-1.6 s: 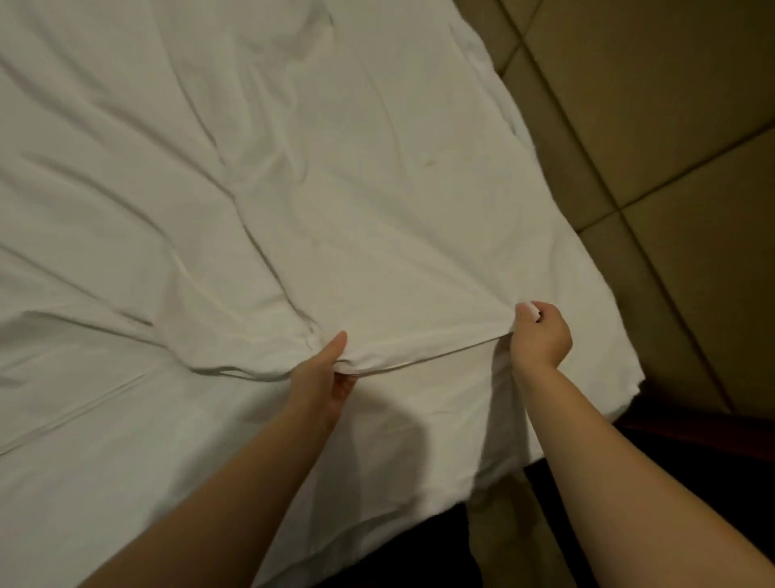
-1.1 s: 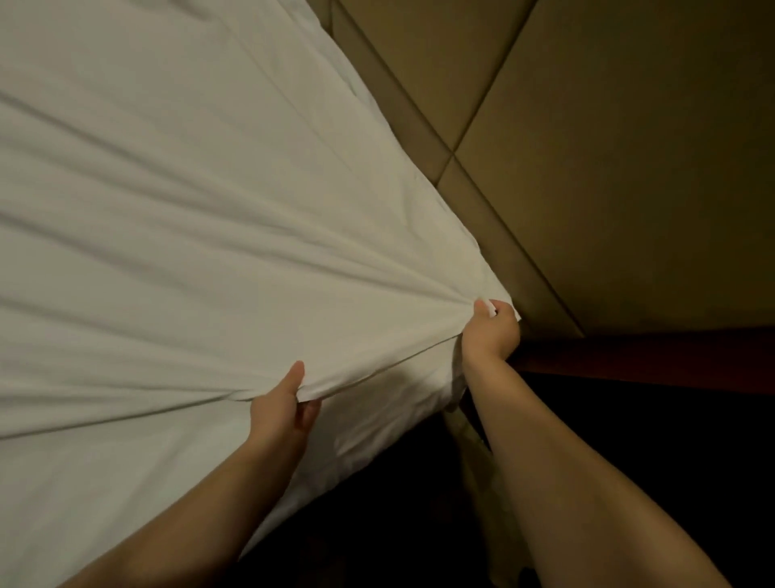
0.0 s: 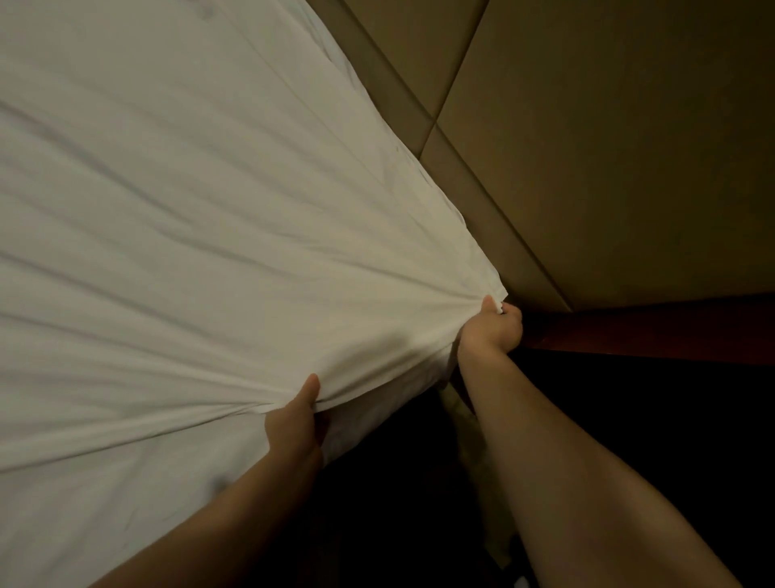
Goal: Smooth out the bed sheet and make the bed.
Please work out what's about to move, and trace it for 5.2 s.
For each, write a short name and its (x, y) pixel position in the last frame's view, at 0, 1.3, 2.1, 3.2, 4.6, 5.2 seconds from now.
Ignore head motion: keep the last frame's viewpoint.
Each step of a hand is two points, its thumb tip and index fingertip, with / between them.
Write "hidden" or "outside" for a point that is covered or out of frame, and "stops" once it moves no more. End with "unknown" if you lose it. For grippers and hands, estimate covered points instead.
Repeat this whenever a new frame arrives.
white bed sheet: (206, 230) (218, 241) (220, 258) (173, 163) (236, 134) (241, 136)
left hand: (319, 372)/(320, 385) (343, 385)/(350, 385) (341, 398)/(348, 405) (388, 164)/(388, 165) (406, 207)/(420, 202) (425, 193)/(425, 187)
right hand: (491, 302)/(496, 305) (496, 286)/(498, 293) (497, 292)/(506, 297) (395, 280)/(401, 251) (469, 242)/(468, 250) (482, 257)/(484, 266)

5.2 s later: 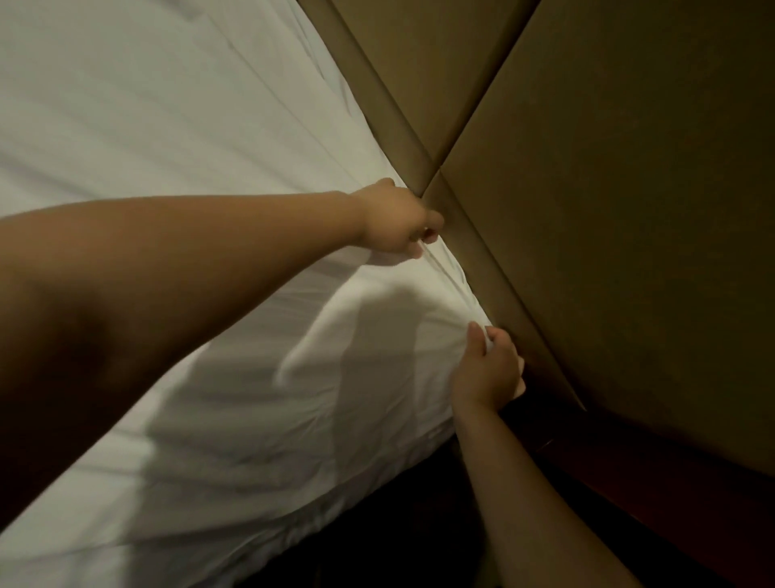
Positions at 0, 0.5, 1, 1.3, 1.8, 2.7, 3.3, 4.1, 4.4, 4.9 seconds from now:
white bed sheet: (206, 170) (213, 179) (201, 165) (177, 134) (182, 265) (177, 273) (194, 279) (187, 245) stops
left hand: (423, 245)/(423, 236) (440, 246)/(449, 245) (411, 210)/(407, 208) (382, 207)/(386, 204) (367, 193)/(368, 193) (333, 189)/(340, 182) (370, 211)/(385, 209) (336, 156)/(327, 148) (336, 154)/(326, 148) (327, 129)/(313, 131)
right hand: (483, 322)/(486, 328) (481, 329)/(488, 330) (431, 314)/(430, 287) (385, 267)/(403, 236) (390, 274)/(402, 246) stops

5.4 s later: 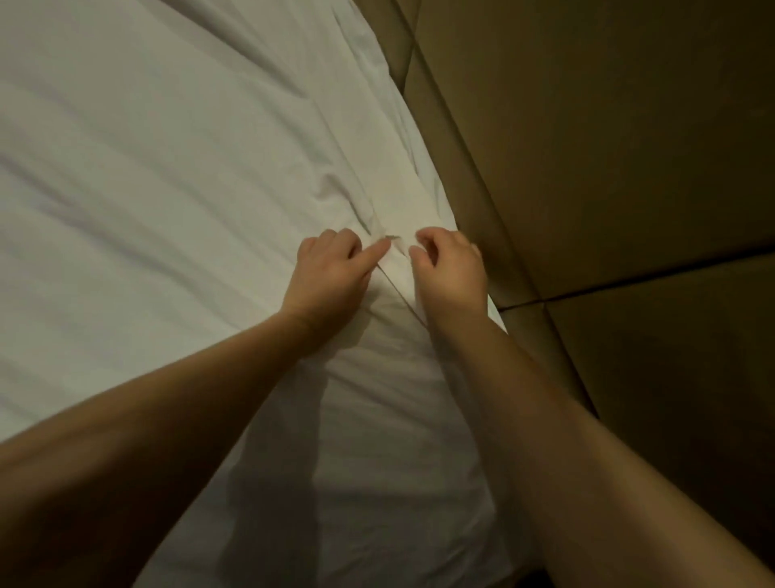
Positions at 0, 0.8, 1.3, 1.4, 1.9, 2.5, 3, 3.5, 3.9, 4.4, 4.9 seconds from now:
white bed sheet: (206, 242) (195, 257) (205, 266) (208, 267) (215, 268) (192, 260) (146, 138) (164, 148) (153, 154) (149, 157) (142, 153)
left hand: (365, 260)/(379, 239) (360, 261)/(358, 247) (355, 259)/(358, 252) (357, 258)/(358, 253) (361, 254)/(364, 225) (358, 253)/(361, 236) (202, 204)/(195, 181) (205, 205)/(195, 186) (206, 206)/(196, 186) (207, 204)/(199, 184) (206, 205)/(198, 178)
right hand: (419, 241)/(418, 230) (375, 243)/(381, 224) (403, 247)/(407, 250) (394, 261)/(409, 258) (446, 230)/(447, 241) (367, 209)/(377, 228) (426, 169)/(411, 186) (360, 171)/(361, 180) (377, 154)/(369, 144) (380, 104)/(378, 105) (369, 77)/(368, 76)

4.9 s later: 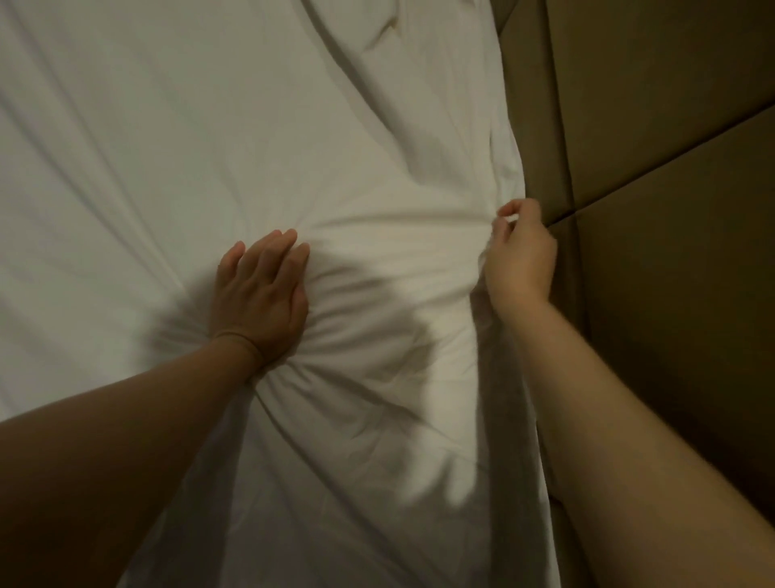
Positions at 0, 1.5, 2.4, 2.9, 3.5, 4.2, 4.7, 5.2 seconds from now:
white bed sheet: (260, 212) (258, 212) (259, 364) (319, 462) (313, 470) (297, 454) (251, 290) (272, 68)
left hand: (299, 279)/(299, 246) (308, 288)/(312, 247) (395, 453)/(404, 403) outside/(443, 558) outside/(443, 558) outside/(437, 550) (369, 318)/(384, 275) (361, 90)/(354, 55)
right hand: (505, 218)/(502, 212) (466, 186)/(478, 203) (491, 572)/(529, 539) outside outside outside (426, 383)/(458, 346) (433, 141)/(459, 127)

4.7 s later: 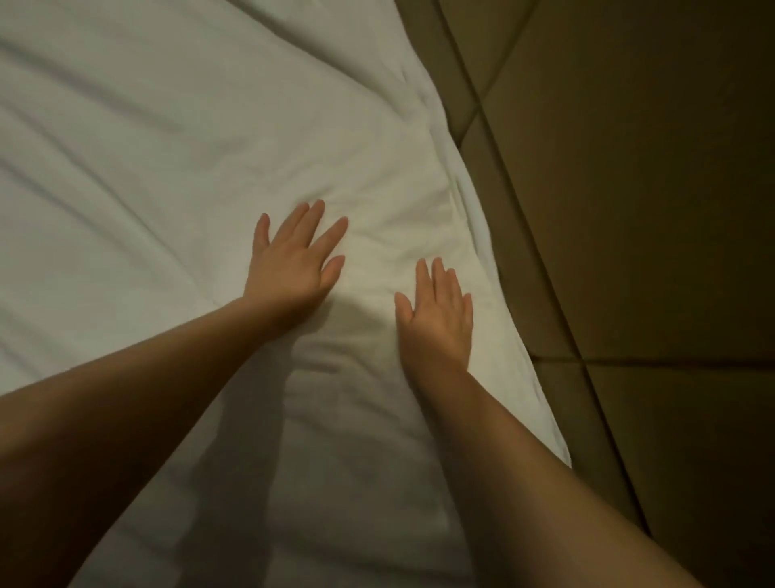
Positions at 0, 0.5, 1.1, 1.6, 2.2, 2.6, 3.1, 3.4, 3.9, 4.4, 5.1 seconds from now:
white bed sheet: (230, 249) (197, 61) (170, 18) (166, 12) (174, 23) (178, 30) (183, 14) (187, 12) (187, 4) (191, 11) (184, 44)
left hand: (338, 250)/(342, 213) (280, 62)/(267, 34) (262, 36)/(244, 7) (263, 46)/(243, 8) (264, 48)/(245, 12) (264, 48)/(245, 12) (262, 44)/(243, 13) stops
right hand: (402, 292)/(423, 256) (356, 91)/(377, 74) outside outside outside outside outside outside outside outside/(366, 37) (374, 74)/(407, 85)

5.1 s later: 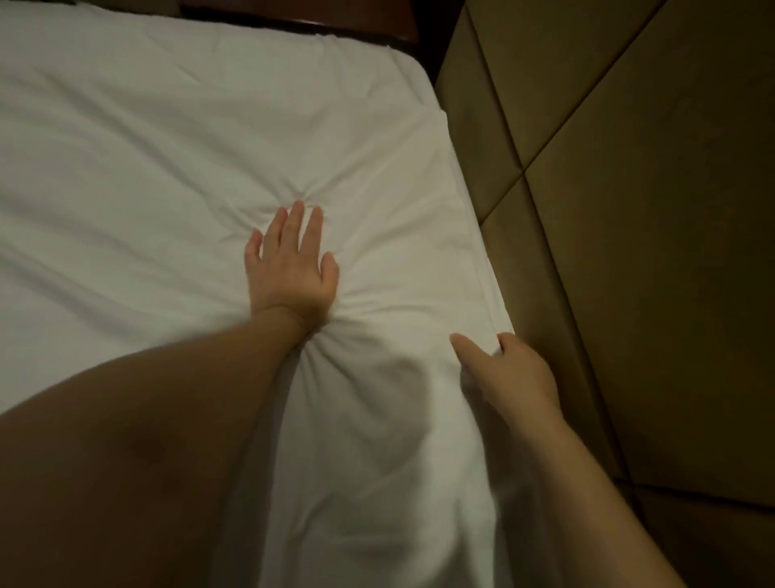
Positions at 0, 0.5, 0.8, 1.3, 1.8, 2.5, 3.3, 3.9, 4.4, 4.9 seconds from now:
white bed sheet: (230, 261) (185, 442) outside outside outside hidden outside hidden hidden hidden
left hand: (326, 260)/(314, 224) (358, 528)/(343, 470) outside outside outside unknown
right hand: (456, 333)/(488, 331) (503, 535)/(527, 510) outside outside outside outside outside unknown

